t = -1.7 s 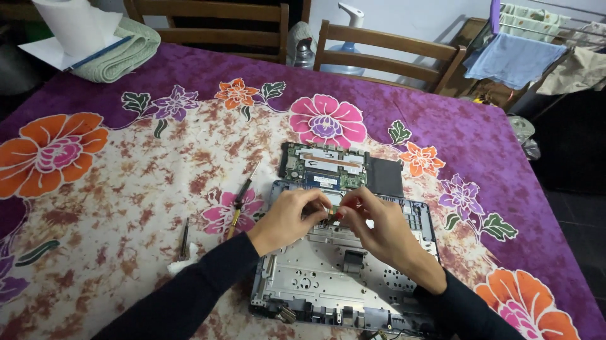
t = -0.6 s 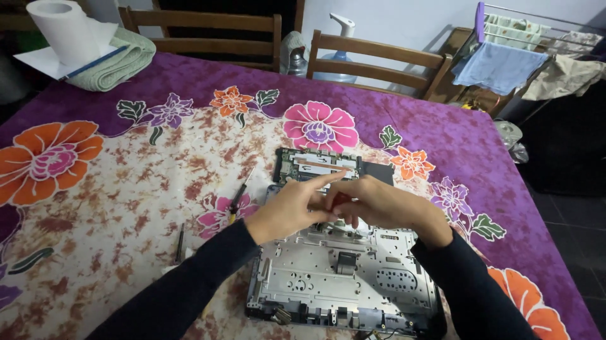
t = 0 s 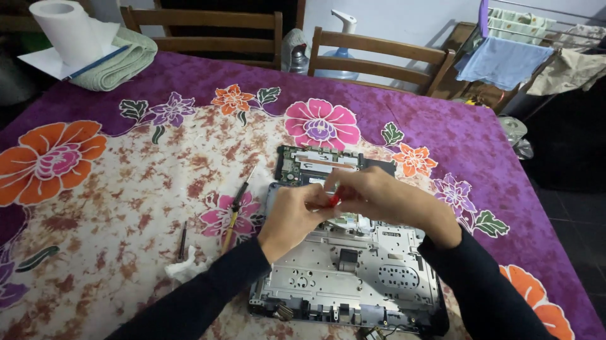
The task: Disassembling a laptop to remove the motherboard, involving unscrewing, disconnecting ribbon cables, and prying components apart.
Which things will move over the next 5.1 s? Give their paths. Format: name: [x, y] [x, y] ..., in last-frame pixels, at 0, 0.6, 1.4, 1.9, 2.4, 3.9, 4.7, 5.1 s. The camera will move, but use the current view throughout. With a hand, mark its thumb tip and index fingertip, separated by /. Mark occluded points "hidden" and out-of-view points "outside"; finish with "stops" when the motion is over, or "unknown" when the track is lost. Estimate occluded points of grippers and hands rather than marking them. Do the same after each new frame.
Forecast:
left hand: [346, 212]/[334, 208] [346, 212]/[338, 204] [341, 217]/[329, 211] [341, 217]/[341, 207] [347, 218]/[332, 207] [342, 216]/[336, 207] [338, 219]/[340, 211] [317, 218]/[330, 209]
right hand: [333, 210]/[324, 196] [336, 204]/[331, 212] [334, 205]/[332, 205] [336, 208]/[335, 211] [340, 203]/[339, 211] [339, 203]/[336, 201] [340, 203]/[340, 205] [348, 196]/[348, 198]

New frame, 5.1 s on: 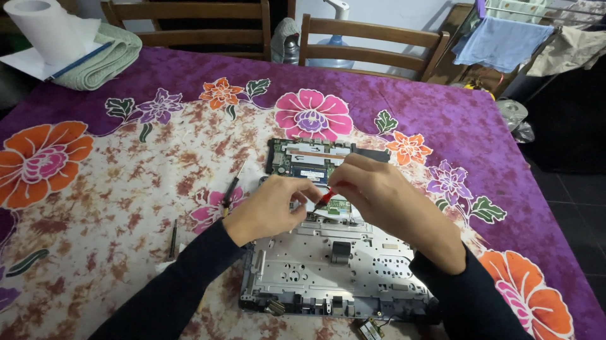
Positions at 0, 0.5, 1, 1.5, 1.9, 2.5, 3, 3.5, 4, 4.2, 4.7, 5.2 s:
red-handled screwdriver: [327, 197] [338, 190] [336, 189] [322, 172] [235, 206] [215, 211] [212, 213] stops
left hand: [306, 211]/[320, 201] [308, 201]/[312, 192] [324, 196]/[331, 190] [317, 195]/[319, 179] [240, 229]/[231, 220] [223, 237]/[213, 230] [267, 222]/[271, 209] [315, 216]/[311, 214] [316, 213]/[311, 213] stops
right hand: [336, 188]/[335, 190] [352, 174]/[349, 172] [349, 174]/[346, 171] [336, 177]/[329, 147] [350, 217]/[345, 200] [345, 227]/[344, 214] [349, 226]/[350, 219] [352, 220]/[352, 217] [353, 215]/[354, 216] [354, 214]/[354, 217] [355, 214]/[356, 216] [357, 209]/[359, 213]

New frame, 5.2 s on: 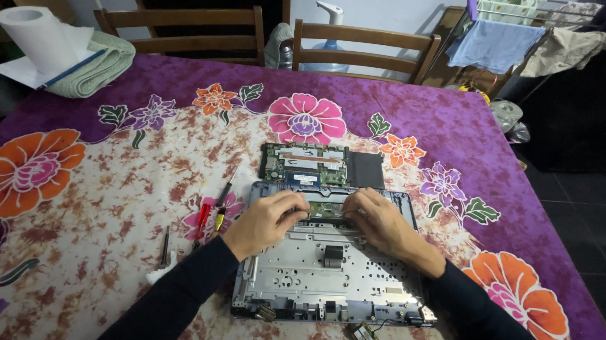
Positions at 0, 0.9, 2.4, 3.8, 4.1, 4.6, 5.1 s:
touchpad module with small green circuit board: [325, 208] [330, 199] [313, 148] [372, 161] [375, 170] stops
left hand: [307, 214]/[305, 213] [304, 218]/[306, 189] [301, 214]/[298, 212] [299, 213]/[295, 213] [296, 207]/[300, 202] [248, 216]/[246, 206] [236, 228]/[251, 219]
right hand: [349, 213]/[350, 216] [360, 207]/[359, 212] [328, 156]/[333, 162] [363, 179]/[371, 177] [380, 209]/[378, 194] [407, 229]/[407, 211] [407, 231]/[404, 224]

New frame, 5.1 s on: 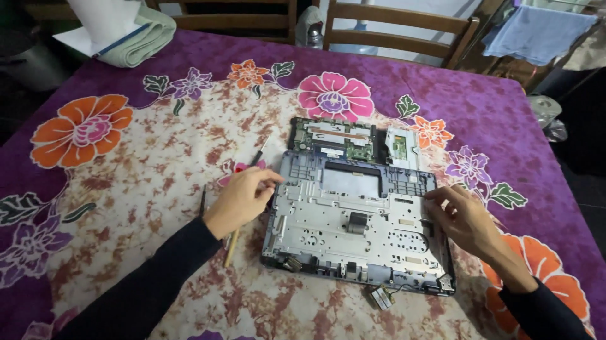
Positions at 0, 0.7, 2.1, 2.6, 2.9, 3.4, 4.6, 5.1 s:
left hand: [268, 189]/[282, 183] [283, 191]/[282, 186] [280, 188]/[283, 185] [284, 203]/[277, 187] [286, 200]/[279, 196] [287, 192]/[278, 210] [285, 194]/[273, 208] [289, 192]/[279, 198]
right hand: [431, 206]/[427, 200] [430, 209]/[427, 202] [430, 209]/[429, 204] [431, 214]/[432, 202] [439, 216]/[448, 214] [438, 212]/[441, 212] [439, 211]/[441, 216] [449, 300]/[437, 266]

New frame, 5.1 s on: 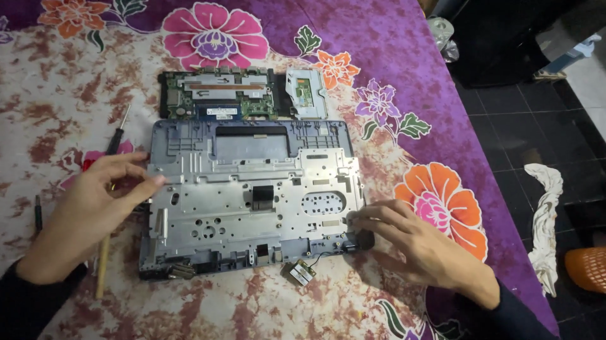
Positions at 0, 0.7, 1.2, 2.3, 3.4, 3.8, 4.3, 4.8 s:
blue-grey laptop chassis: [256, 195] [256, 195] [253, 189] [257, 183] [261, 180] stops
left hand: [163, 179]/[155, 189] [163, 178]/[155, 169] [131, 145]/[149, 135] [137, 150]/[136, 112] [158, 157]/[153, 140] [170, 165]/[161, 158] [170, 169]/[162, 165] [153, 161]/[156, 151]
right hand: [367, 256]/[350, 224] [361, 176]/[349, 164] [344, 145]/[347, 119] [244, 115]/[245, 110] [246, 82]/[260, 102] [247, 81]/[263, 96] stops

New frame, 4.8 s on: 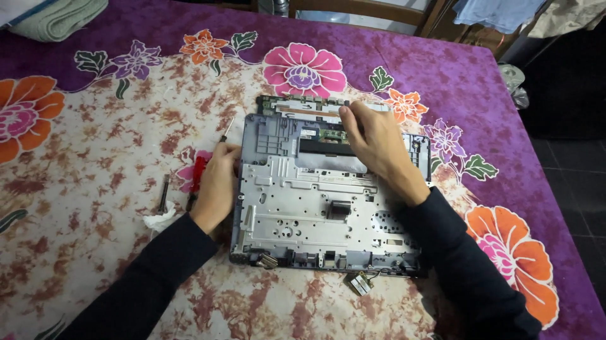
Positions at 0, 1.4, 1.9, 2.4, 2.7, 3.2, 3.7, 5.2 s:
left hand: [247, 167]/[250, 159] [248, 177]/[257, 152] [244, 162]/[248, 144] [240, 153]/[253, 143] [279, 169]/[275, 141] [278, 171]/[273, 153] [292, 188]/[274, 159] [419, 177]/[403, 180]
right hand: [342, 112]/[350, 128] [311, 173]/[326, 181] [313, 170]/[327, 176] [332, 177]/[335, 171] [333, 175]/[337, 172] [428, 199]/[427, 192] [431, 194]/[441, 207] [433, 242]/[417, 213]

